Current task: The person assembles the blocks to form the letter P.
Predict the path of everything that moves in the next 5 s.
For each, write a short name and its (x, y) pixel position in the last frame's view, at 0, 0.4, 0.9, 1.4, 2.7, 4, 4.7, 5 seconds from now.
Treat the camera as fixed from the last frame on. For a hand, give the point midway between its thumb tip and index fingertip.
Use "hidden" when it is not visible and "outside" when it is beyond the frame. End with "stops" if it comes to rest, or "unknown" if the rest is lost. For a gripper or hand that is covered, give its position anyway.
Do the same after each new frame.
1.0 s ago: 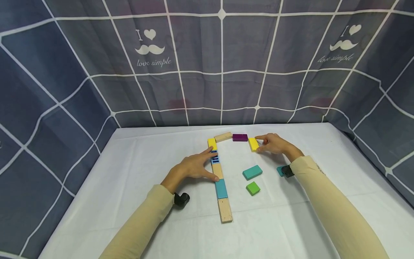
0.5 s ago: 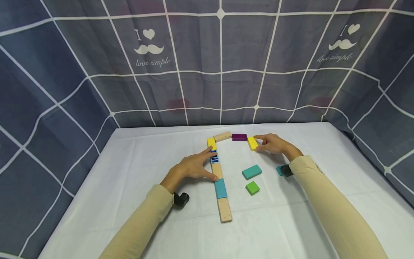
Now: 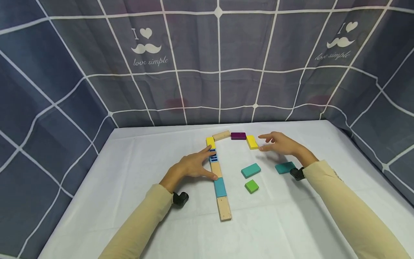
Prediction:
teal rectangular block: (285, 168) (285, 168) (285, 168) (271, 162) (249, 154) stops
teal rectangular block: (251, 170) (251, 170) (251, 170) (251, 170) (251, 170) (251, 171) (246, 164) (237, 155)
right hand: (259, 144) (274, 163) (283, 171) (270, 163) (248, 156) (251, 171) (247, 166) (238, 157)

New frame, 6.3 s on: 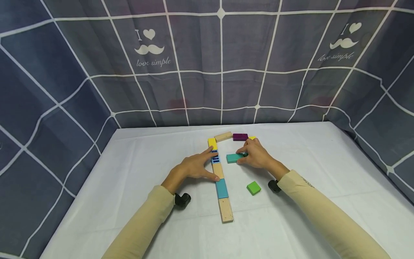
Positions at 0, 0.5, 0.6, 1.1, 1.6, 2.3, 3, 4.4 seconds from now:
green square block: (254, 188) (254, 188) (254, 188) (254, 188) (254, 188) (224, 159) stops
right hand: (236, 159) (235, 158) (236, 158) (247, 181) (251, 193) (222, 163) (222, 161) (236, 155)

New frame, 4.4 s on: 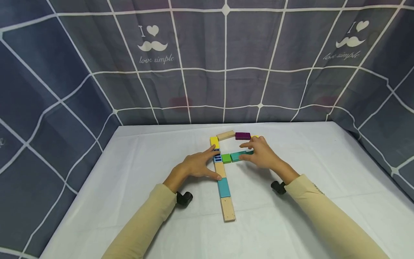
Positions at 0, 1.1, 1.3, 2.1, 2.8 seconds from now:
right hand: (239, 154) (258, 154) (249, 154) (239, 159) (244, 158)

